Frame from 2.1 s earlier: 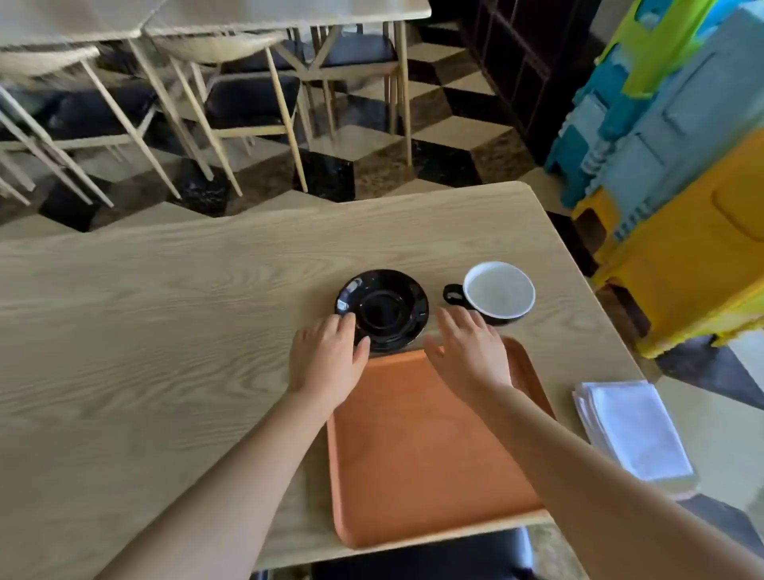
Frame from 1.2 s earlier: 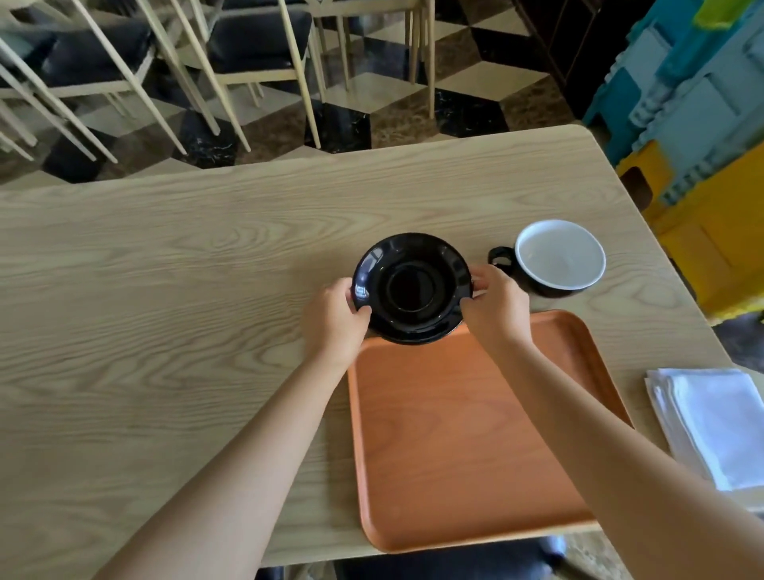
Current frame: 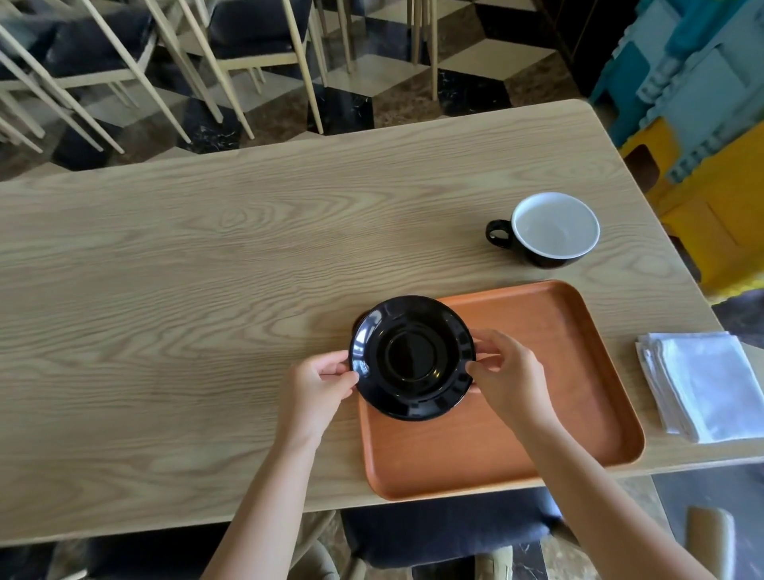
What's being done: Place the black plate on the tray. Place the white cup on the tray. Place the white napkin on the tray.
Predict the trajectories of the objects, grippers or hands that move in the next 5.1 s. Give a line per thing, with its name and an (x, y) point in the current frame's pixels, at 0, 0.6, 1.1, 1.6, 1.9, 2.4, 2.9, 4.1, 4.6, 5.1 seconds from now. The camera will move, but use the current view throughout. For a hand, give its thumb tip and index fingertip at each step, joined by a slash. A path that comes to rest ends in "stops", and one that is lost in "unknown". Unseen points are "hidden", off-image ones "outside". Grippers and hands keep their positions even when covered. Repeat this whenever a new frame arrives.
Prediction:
cup, white inside and black outside: (554, 230) (554, 230) (554, 230) (552, 234) (563, 264) (559, 299) stops
folded white napkin: (703, 386) (703, 386) (703, 386) (703, 386) (703, 386) (703, 386) (703, 386) (713, 387) (590, 406) (569, 409)
left hand: (353, 374)/(349, 347) (394, 320)/(378, 319) (524, 274)/(526, 223) (520, 269)/(514, 245) (533, 309)/(519, 272) (535, 339)/(513, 307) (566, 339)/(534, 294) (698, 422)/(633, 360) (585, 457)/(581, 402) (549, 471)/(549, 421)
right hand: (470, 365)/(459, 335) (502, 330)/(494, 302) (575, 267)/(587, 220) (571, 271)/(586, 239) (587, 315)/(600, 272) (587, 351)/(596, 305) (604, 350)/(615, 301) outside (627, 425)/(606, 377) (601, 445)/(590, 402)

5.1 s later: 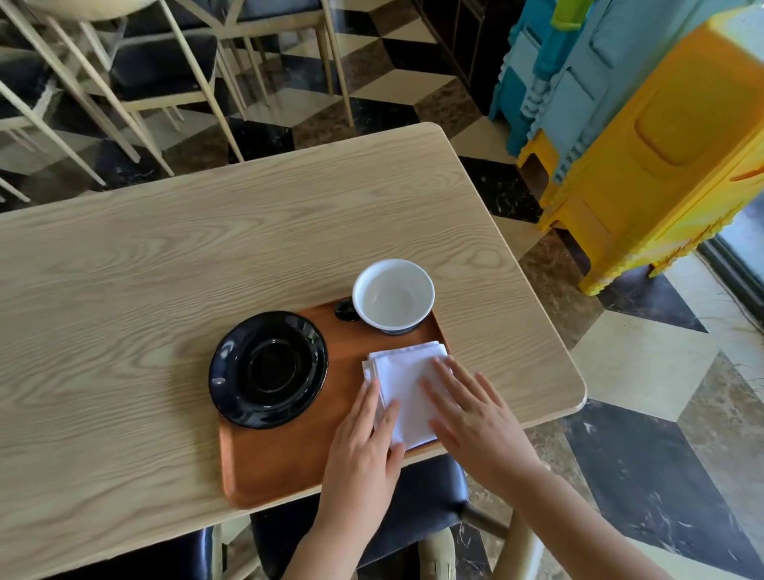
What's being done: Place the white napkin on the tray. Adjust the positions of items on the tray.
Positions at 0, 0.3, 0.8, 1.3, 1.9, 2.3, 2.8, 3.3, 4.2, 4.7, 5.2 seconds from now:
black plate: (269, 370) (269, 370) (269, 370) (277, 386) (283, 394) stops
cup, white inside and black outside: (393, 297) (393, 297) (393, 297) (393, 297) (393, 297) (393, 297) (394, 295) (372, 307) (366, 310) stops
folded white napkin: (408, 393) (406, 395) (413, 395) (413, 395) (413, 395) (413, 395) (413, 395) (413, 395) (413, 395) (400, 397) (394, 401)
left hand: (400, 454)/(397, 408) (401, 445)/(398, 401) (260, 455)/(249, 413) (258, 484)/(252, 438) (259, 498)/(252, 448) (337, 335)/(323, 293) (367, 304)/(355, 274) (336, 316)/(337, 293) (407, 419)/(405, 372) (406, 436)/(397, 386) (399, 442)/(390, 394)
right hand: (435, 421)/(429, 384) (434, 415)/(429, 383) (332, 415)/(313, 384) (342, 431)/(325, 406) (338, 448)/(326, 417) (399, 322)/(397, 291) (420, 300)/(420, 261) (416, 303)/(394, 271) (436, 387)/(430, 354) (424, 404)/(422, 376) (420, 416)/(414, 383)

